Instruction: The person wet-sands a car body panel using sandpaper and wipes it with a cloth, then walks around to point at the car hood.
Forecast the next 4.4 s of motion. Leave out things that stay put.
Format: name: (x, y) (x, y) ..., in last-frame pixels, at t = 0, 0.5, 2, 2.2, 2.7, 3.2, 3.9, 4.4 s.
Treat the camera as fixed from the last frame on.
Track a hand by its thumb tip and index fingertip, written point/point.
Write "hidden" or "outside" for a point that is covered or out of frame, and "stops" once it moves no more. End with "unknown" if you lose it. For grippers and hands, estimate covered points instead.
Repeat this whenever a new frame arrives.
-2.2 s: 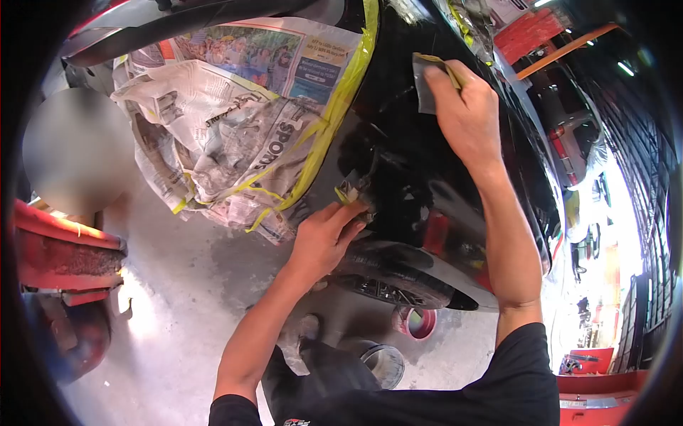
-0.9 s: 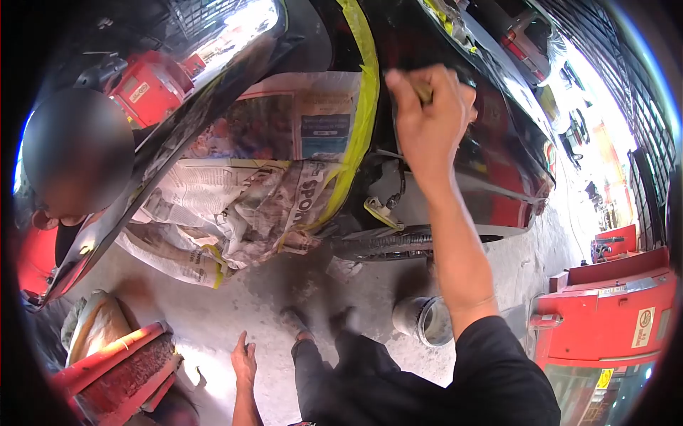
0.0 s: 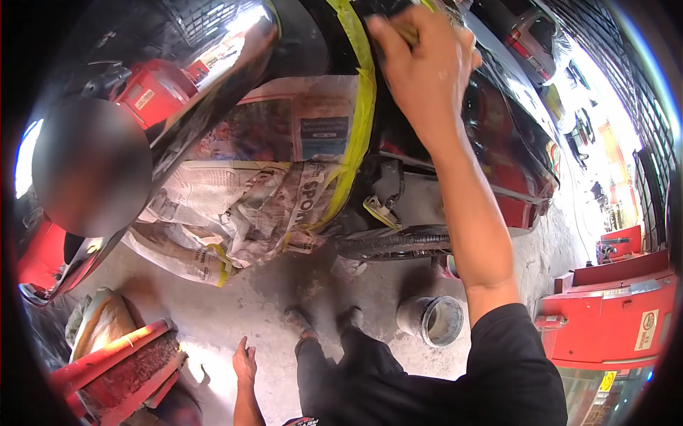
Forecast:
gray sandpaper with yellow backing: (403, 32) (395, 8) (414, 82) (401, 41) (409, 71) (455, 182) (473, 259) (502, 256)
light blue cloth: hidden hidden hidden hidden hidden hidden (452, 29) (499, 118)
left hand: (253, 351)/(244, 339) (253, 353)/(246, 342) (253, 351)/(245, 342) (254, 349)/(247, 339) (257, 351)/(249, 341) (262, 343)/(254, 333) (447, 42)/outside (518, 131)/(527, 104)
right hand: (377, 31)/(398, 35) (372, 6)/(396, 18) (383, 70)/(408, 73) (368, 40)/(393, 41) (384, 61)/(409, 61) (369, 4)/(397, 7) (467, 248)/(474, 253) (502, 246)/(504, 250)

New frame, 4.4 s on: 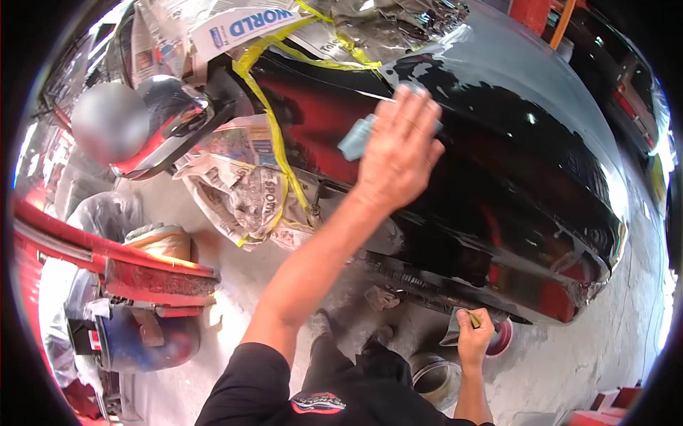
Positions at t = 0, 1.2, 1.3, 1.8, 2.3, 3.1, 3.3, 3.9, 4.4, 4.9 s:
gray sandpaper with yellow backing: (457, 325) (462, 322) (465, 307) (468, 197) (325, 115) (261, 68) (280, 76) (264, 70) (271, 70) (262, 72)
light blue cloth: (374, 130) (343, 116) (360, 122) (286, 61) (248, 129) (231, 146) (232, 153) (238, 158) (230, 153) (230, 147)
left hand: (436, 147)/(435, 107) (382, 110)/(392, 85) (407, 120)/(418, 94) (286, 79)/(298, 57) (237, 132)/(241, 115) (221, 147)/(226, 130) (221, 151)/(225, 133) (216, 141)/(221, 121) stops
right hand: (460, 312)/(466, 320) (491, 302)/(476, 301) (494, 295)/(478, 288) (493, 198)/(471, 171) (340, 126)/(329, 92) (273, 91)/(259, 55) (286, 98)/(277, 66) (263, 86)/(270, 56) (266, 89)/(274, 60) (273, 87)/(271, 59)

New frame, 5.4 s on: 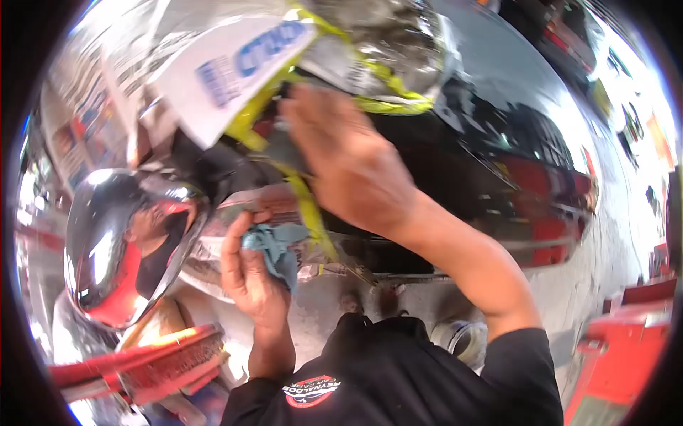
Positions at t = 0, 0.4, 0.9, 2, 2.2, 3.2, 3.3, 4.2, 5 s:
gray sandpaper with yellow backing: (290, 136) (470, 256) (491, 339) (529, 234) (556, 225) (564, 220) (551, 226) (580, 236) (589, 235)
light blue cloth: (275, 248) (316, 241) (485, 244) (495, 217) (488, 220) (502, 219) (504, 220) (520, 222) (529, 225)
left hand: (245, 251)/(236, 217) (281, 222)/(271, 182) (483, 262)/(503, 235) (495, 235)/(496, 212) (488, 237)/(491, 214) (499, 236)/(505, 214) (501, 239)/(507, 216) (519, 236)/(520, 211) (526, 238)/(530, 215)
right hand: (302, 164)/(297, 106) (465, 279)/(478, 246) (492, 339)/(485, 342) (526, 242)/(535, 220) (545, 236)/(560, 217) (560, 225)/(570, 216) (541, 234)/(560, 219) (578, 238)/(587, 235) (586, 237)/(593, 235)

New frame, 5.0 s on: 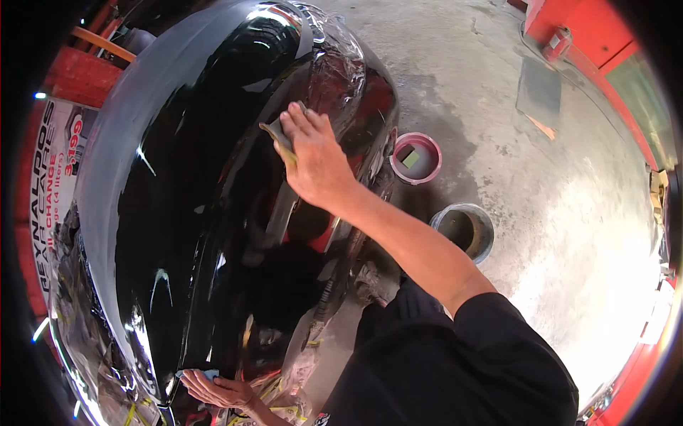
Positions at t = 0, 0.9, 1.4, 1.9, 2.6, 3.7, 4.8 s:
gray sandpaper with yellow backing: (281, 135) (298, 79) (276, 116) (243, 211) (290, 269) (368, 121) (354, 147)
light blue cloth: (200, 376) (200, 376) (199, 375) (200, 376) (202, 377) (200, 359) hidden
left hand: (211, 379)/(192, 369) (213, 380)/(192, 369) (212, 378)/(191, 367) (214, 379)/(193, 368) (217, 380)/(196, 370) (213, 365)/(192, 353) unknown
right hand: (281, 146)/(288, 114) (298, 85)/(306, 68) (275, 129)/(277, 106) (252, 232)/(241, 190) (289, 274)/(293, 245) (365, 128)/(360, 105) (357, 154)/(347, 130)

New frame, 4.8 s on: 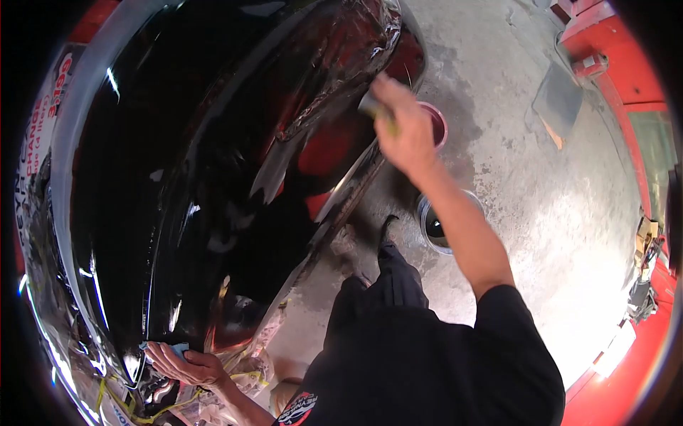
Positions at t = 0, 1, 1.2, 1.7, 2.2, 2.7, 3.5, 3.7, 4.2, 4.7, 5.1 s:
gray sandpaper with yellow backing: (378, 110) (373, 114) (298, 257) (333, 236) (331, 239) (377, 184) (396, 146) (339, 231) (304, 278) (300, 286) (314, 263)
light blue cloth: hidden (174, 351) (182, 347) (189, 347) (190, 347) (190, 348) (189, 347) (186, 346) (189, 347) hidden hidden
right hand: (379, 118)/(375, 87) (353, 133)/(385, 103) (282, 266)/(321, 233) (315, 247)/(344, 221) (323, 245)/(345, 217) (357, 197)/(371, 178) (376, 160)/(389, 143) (333, 228)/(356, 201) (292, 282)/(320, 255) (292, 283)/(317, 258) (305, 264)/(333, 241)

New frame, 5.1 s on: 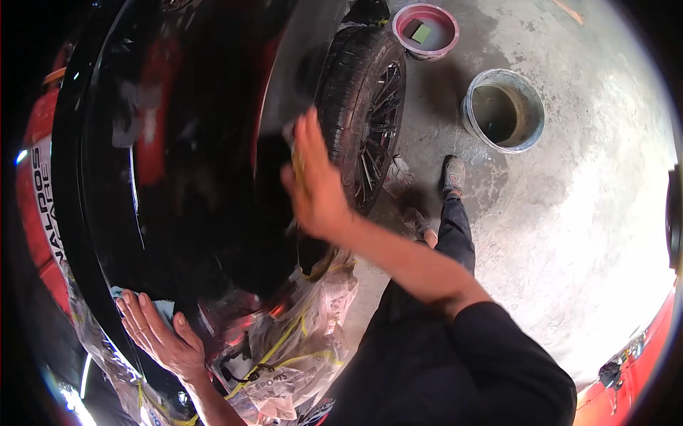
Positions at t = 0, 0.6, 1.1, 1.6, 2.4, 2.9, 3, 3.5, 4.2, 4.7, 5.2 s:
gray sandpaper with yellow backing: (296, 151) (342, 23) (324, 53) (351, 12) (342, 5) (340, 46) (335, 25) (317, 56) (346, 15) (340, 28) (348, 4)
light blue cloth: hidden hidden (146, 306) (145, 305) (142, 324) (144, 321) (144, 318) (146, 304) stops
right hand: (286, 159)/(307, 106) (322, 40)/(331, 28) (312, 61)/(332, 37) (325, 22)/(341, 8) (322, 18)/(325, 28) (324, 51)/(326, 51) (325, 31)/(327, 36) (308, 72)/(322, 34) (330, 27)/(349, 12) (324, 30)/(345, 7) (328, 28)/(343, 5)

